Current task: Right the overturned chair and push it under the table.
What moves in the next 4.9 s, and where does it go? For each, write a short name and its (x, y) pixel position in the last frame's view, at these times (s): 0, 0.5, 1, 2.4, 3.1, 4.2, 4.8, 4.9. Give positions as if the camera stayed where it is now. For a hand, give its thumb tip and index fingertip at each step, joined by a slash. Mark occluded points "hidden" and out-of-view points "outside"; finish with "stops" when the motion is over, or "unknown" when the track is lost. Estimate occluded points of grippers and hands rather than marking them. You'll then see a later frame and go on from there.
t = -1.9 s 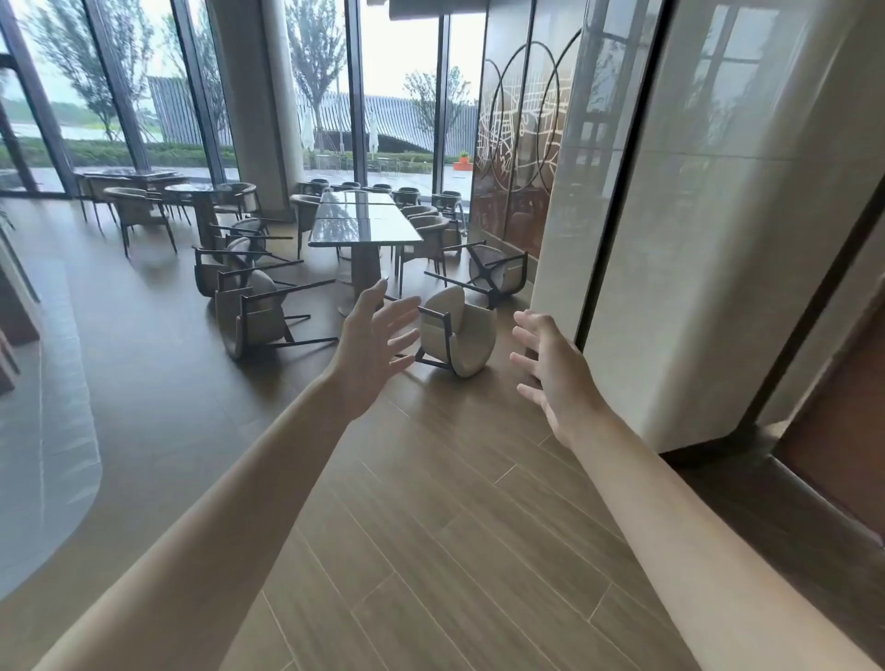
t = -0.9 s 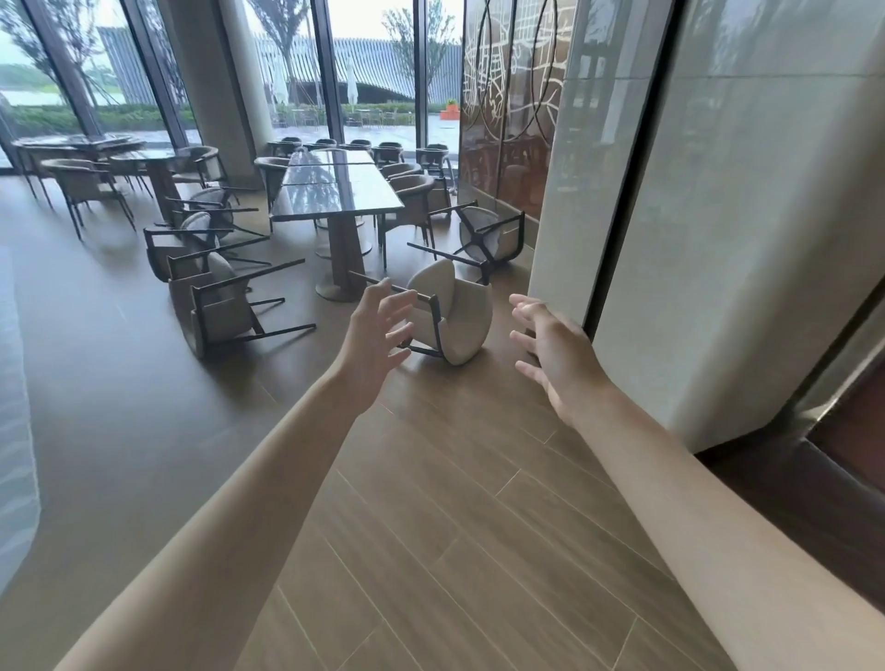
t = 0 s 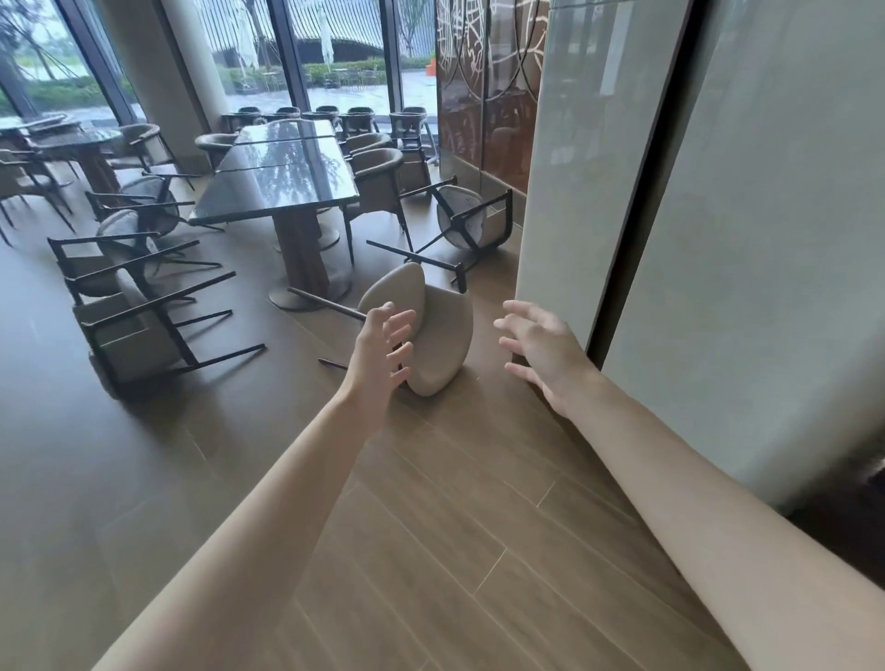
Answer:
beige padded armchair with black frame: (420, 327) (420, 327) (420, 327) (420, 327) (420, 327) (420, 327) (412, 363) (411, 364)
left hand: (398, 302)/(423, 306) (415, 236)/(432, 243) (431, 205)/(443, 214) (413, 209)/(423, 213) (422, 263)/(431, 264) (435, 348)/(443, 350) (435, 373)/(439, 383) (434, 372)/(437, 382)
right hand: (501, 313)/(500, 298) (487, 246)/(484, 240) (479, 215)/(474, 215) (444, 204)/(440, 207) (447, 255)/(443, 258) (449, 343)/(448, 344) (445, 365)/(449, 374) (443, 364)/(448, 375)

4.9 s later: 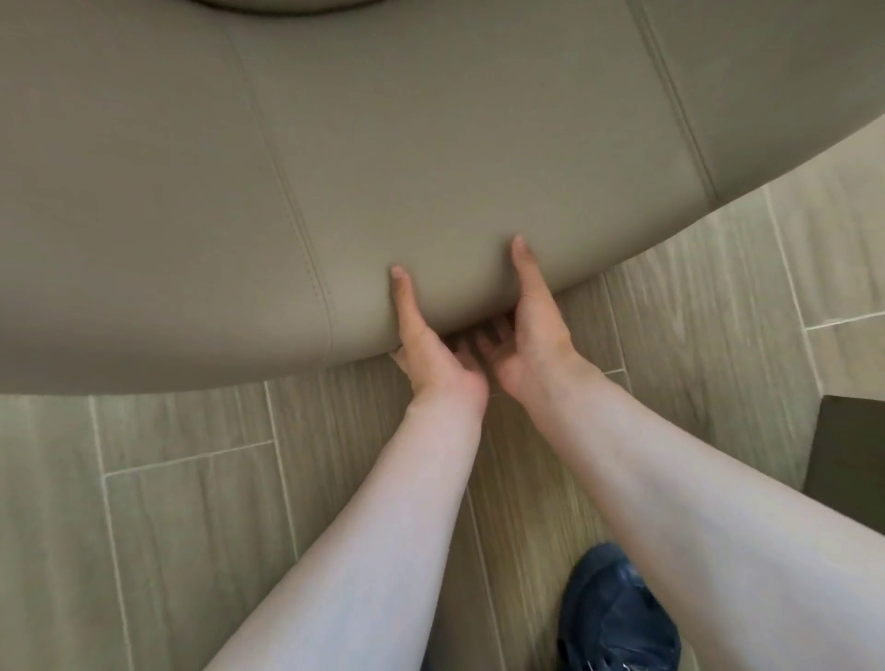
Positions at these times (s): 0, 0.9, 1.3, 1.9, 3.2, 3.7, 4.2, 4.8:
left hand: (412, 259)/(426, 282) (50, 485)/(198, 511) unknown
right hand: (499, 234)/(501, 273) (414, 427)/(515, 486) unknown

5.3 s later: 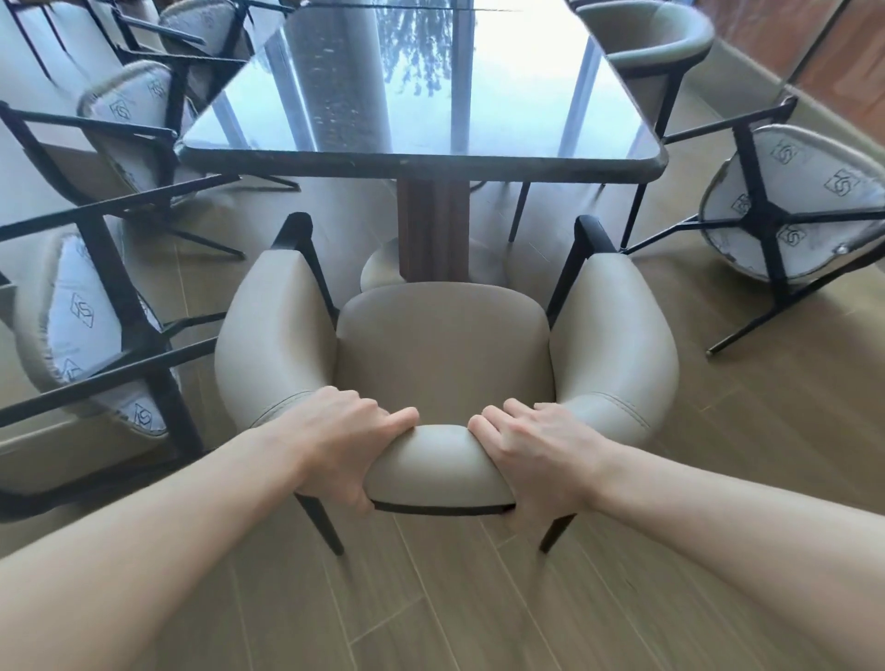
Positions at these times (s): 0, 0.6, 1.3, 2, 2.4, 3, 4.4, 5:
beige padded armchair with black frame: (442, 376) (426, 332) (434, 302) (436, 301) (421, 301) stops
left hand: (369, 507)/(389, 434) (349, 412)/(374, 353) (370, 370)/(392, 316) (394, 350)/(402, 305) (351, 273)/(348, 241) unknown
right hand: (502, 515)/(492, 446) (464, 423)/(459, 363) (474, 373)/(466, 319) (476, 366)/(466, 313) (399, 324)/(408, 251) unknown

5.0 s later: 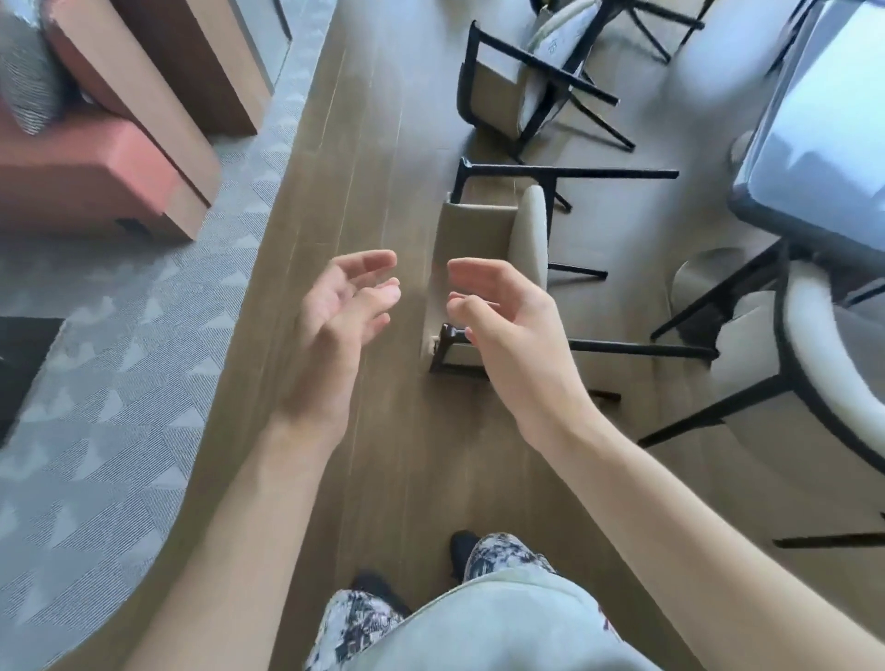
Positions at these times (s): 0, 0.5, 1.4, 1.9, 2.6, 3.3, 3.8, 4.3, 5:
beige padded armchair with black frame: (501, 256) (501, 256) (501, 256) (501, 256) (501, 256) (501, 256) (501, 256) (501, 256) (477, 268)
left hand: (388, 287)/(396, 254) (295, 180)/(314, 161) (313, 15)/(339, 13) outside (415, 15)/(418, 15) (423, 165)/(426, 182) (414, 260)/(409, 272) (439, 288)/(437, 294) (440, 269)/(434, 273)
right hand: (456, 298)/(444, 260) (350, 207)/(357, 175) (380, 109)/(392, 92) (416, 103)/(429, 92) (386, 79)/(399, 71) (397, 212)/(405, 215) (404, 297)/(404, 304) (431, 318)/(428, 326) (433, 310)/(428, 317)

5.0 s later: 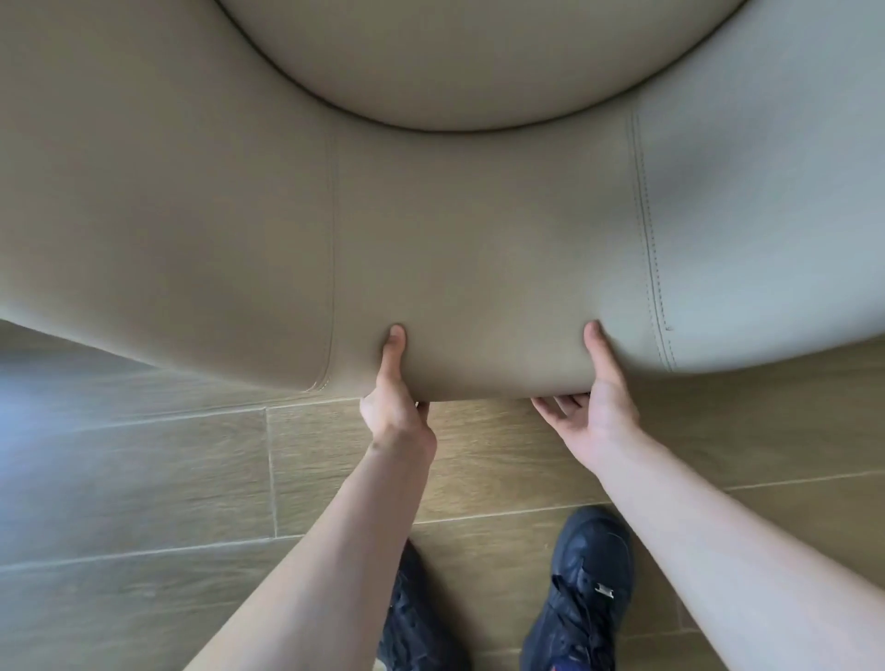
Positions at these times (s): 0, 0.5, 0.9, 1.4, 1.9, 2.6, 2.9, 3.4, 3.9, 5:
beige padded armchair with black frame: (463, 131) outside hidden hidden hidden hidden hidden hidden hidden hidden
left hand: (403, 329)/(397, 357) (171, 391)/(235, 493) unknown
right hand: (585, 319)/(577, 341) (788, 371)/(693, 497) unknown

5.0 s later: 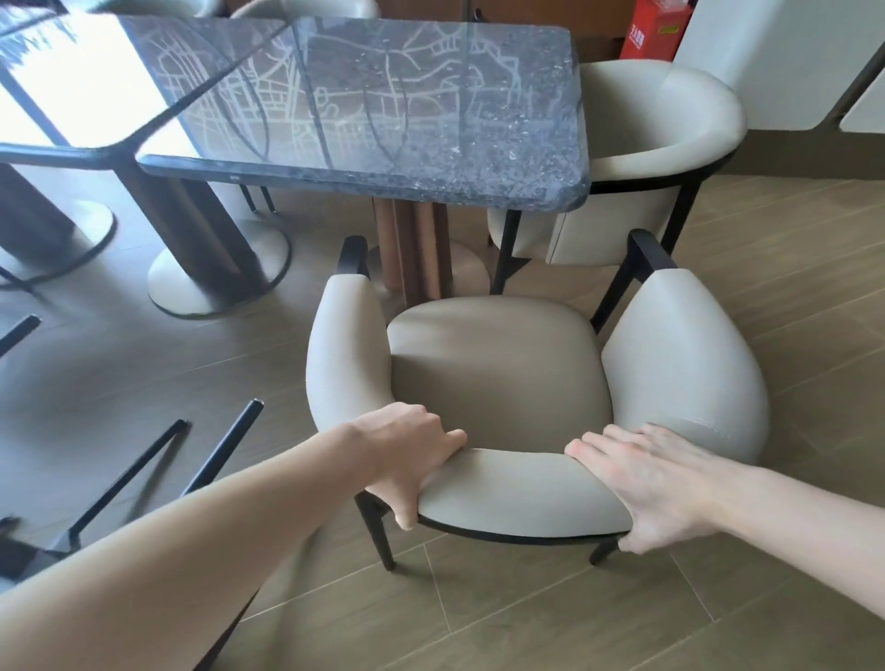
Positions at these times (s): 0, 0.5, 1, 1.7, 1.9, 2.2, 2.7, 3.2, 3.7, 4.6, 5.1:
beige padded armchair with black frame: (505, 408) (454, 397) (419, 384) (428, 379) stops
left hand: (403, 514)/(428, 449) (275, 471)/(309, 413) (221, 452)/(256, 395) (205, 399)/(235, 339) (134, 375)/(138, 310) outside unknown
right hand: (618, 547)/(576, 468) (458, 524)/(440, 443) (395, 493)/(387, 421) (317, 450)/(322, 394) (203, 424)/(237, 341) outside unknown

